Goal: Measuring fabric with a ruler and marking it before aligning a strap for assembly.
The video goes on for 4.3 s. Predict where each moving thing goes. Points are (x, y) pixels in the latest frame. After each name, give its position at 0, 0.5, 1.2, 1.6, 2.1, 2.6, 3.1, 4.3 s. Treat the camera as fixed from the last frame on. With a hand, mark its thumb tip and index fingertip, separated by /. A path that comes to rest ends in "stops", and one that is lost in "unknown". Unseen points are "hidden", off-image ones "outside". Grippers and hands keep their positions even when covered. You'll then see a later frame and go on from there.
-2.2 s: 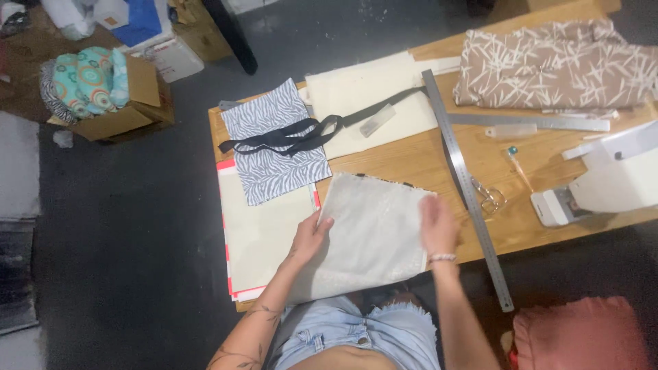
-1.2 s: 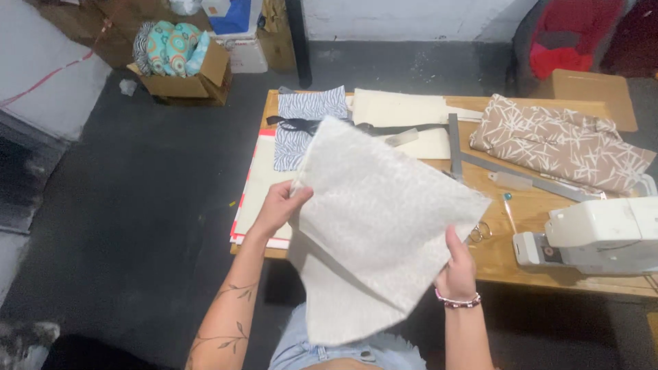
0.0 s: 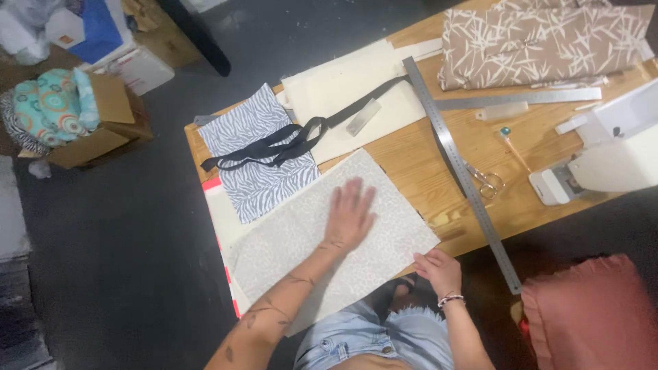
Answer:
black webbing strap: (403, 79) (403, 79) (403, 79) (439, 101) (381, 170) (316, 247) (326, 267) (362, 234)
long steel ruler: (462, 173) (462, 173) (477, 155) (480, 154) (476, 146) stops
left hand: (373, 215)/(374, 188) (396, 243)/(385, 194) (446, 135)/(435, 126) (450, 114)/(443, 117) (385, 177)/(374, 162) (330, 256)/(311, 242) (327, 241)/(325, 231) (383, 206)/(379, 195)
right hand: (414, 256)/(422, 254) (449, 227)/(456, 225) (489, 169)/(501, 155) (488, 160)/(499, 144) (433, 188)/(427, 187) (418, 228)/(413, 219) (392, 230)/(389, 222) (400, 198)/(399, 180)

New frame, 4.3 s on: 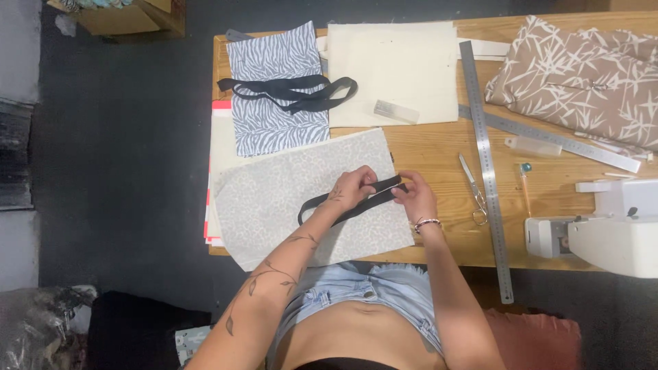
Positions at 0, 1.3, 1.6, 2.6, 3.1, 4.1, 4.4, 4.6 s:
black webbing strap: (344, 211) (394, 214) (389, 216) (411, 216) (406, 220) stops
left hand: (375, 192)/(375, 180) (392, 226)/(392, 215) (394, 226)/(393, 214) (397, 180)/(394, 180) (401, 177)/(397, 173) (428, 176)/(425, 173) (434, 165)/(430, 161) (420, 180)/(398, 175)
right hand: (394, 192)/(400, 174) (413, 210)/(415, 187) (396, 217)/(391, 202) (436, 227)/(431, 223) (426, 228)/(422, 224) (425, 228)/(422, 224) (427, 229)/(423, 226) (436, 233)/(431, 229)

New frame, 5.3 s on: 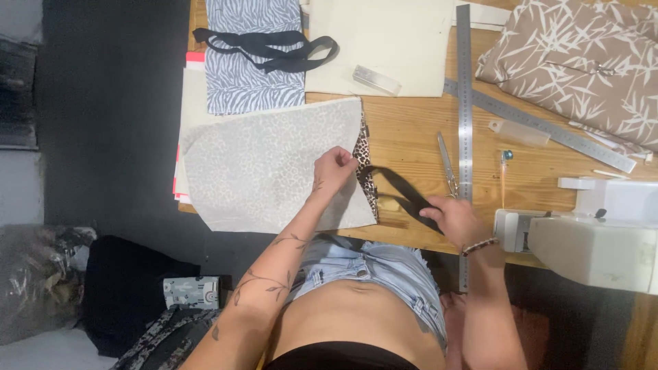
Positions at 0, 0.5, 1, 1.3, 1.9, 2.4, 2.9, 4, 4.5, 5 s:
black webbing strap: (403, 193) (375, 188) (370, 171) (369, 177) hidden hidden hidden hidden (360, 151) (368, 148)
left hand: (356, 163)/(351, 163) (341, 164)/(337, 163) (345, 168)/(341, 166) (352, 168)/(347, 167) (346, 166)/(344, 163) (334, 197)/(327, 171) (351, 220)/(356, 198) (353, 225)/(358, 203) (351, 211)/(351, 189) (337, 194)/(333, 172)
right hand: (421, 212)/(423, 203) (388, 197)/(390, 201) (380, 179)/(382, 173) (360, 173)/(361, 169) (347, 165)/(347, 158) (367, 178)/(367, 172) (381, 191)/(380, 186) (338, 157)/(338, 156) (360, 152)/(356, 152) (355, 173)/(358, 175)

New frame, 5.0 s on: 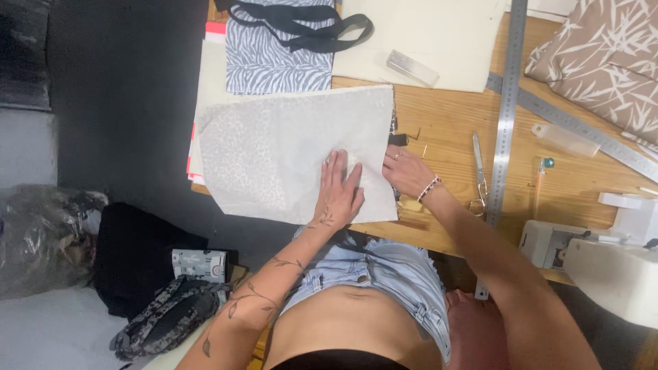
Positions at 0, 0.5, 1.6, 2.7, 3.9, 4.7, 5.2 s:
pale fabric bag with leopard print inside: (298, 156) (301, 158) (305, 150) (301, 141) (317, 129) (326, 134) (325, 134)
black webbing strap: (398, 140) (402, 136) (396, 120) (393, 106) stops
left hand: (361, 188)/(360, 164) (319, 147)/(324, 139) (323, 109)/(316, 107) (372, 126)/(375, 116) (378, 139)/(385, 109) (373, 114)/(379, 97) (377, 115)/(383, 106)
right hand: (381, 165)/(384, 168) (366, 170)/(366, 161) (383, 169)/(378, 156) (379, 143)/(374, 131) (392, 113)/(399, 108) (391, 118)/(403, 109) (395, 116)/(405, 109)

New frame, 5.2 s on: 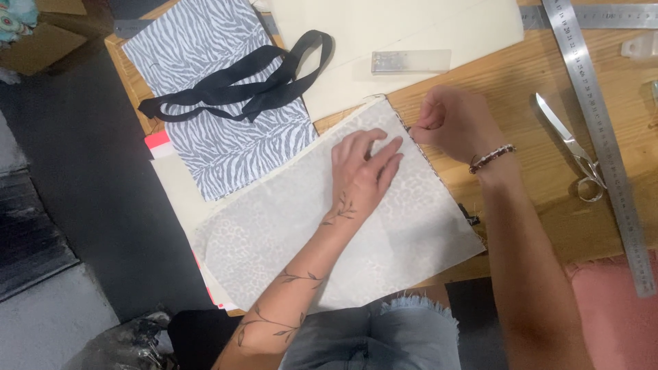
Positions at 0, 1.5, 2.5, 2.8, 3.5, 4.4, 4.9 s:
pale fabric bag with leopard print inside: (344, 213) (351, 227) stops
small sewing pin: hidden hidden hidden hidden (468, 149) (417, 154) (416, 151)
left hand: (399, 155)/(400, 141) (407, 135)/(406, 130) (403, 143)/(402, 127) (404, 139)/(402, 130) (404, 141)/(399, 133) (396, 145)/(400, 138) (404, 140)/(397, 128)
right hand: (416, 136)/(425, 121) (409, 157)/(426, 146) (413, 159)/(407, 146) (415, 160)/(408, 146) (474, 155)/(482, 158) (418, 159)/(421, 158) (416, 152)/(419, 153)

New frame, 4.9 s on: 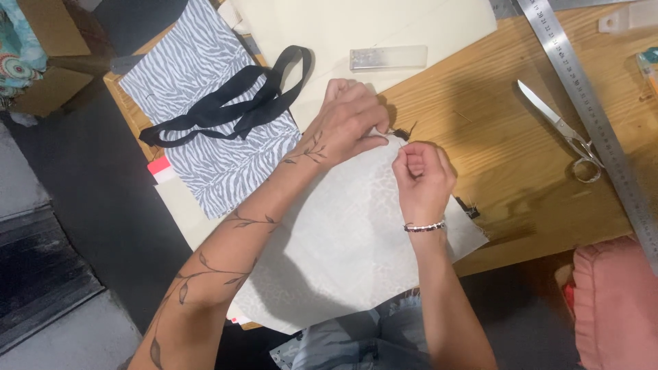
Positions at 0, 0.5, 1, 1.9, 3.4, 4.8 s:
left hand: (387, 140)/(378, 130) (377, 118)/(388, 119) (400, 137)/(396, 136) (392, 122)/(392, 122) (393, 151)/(391, 138) (391, 140)/(392, 137)

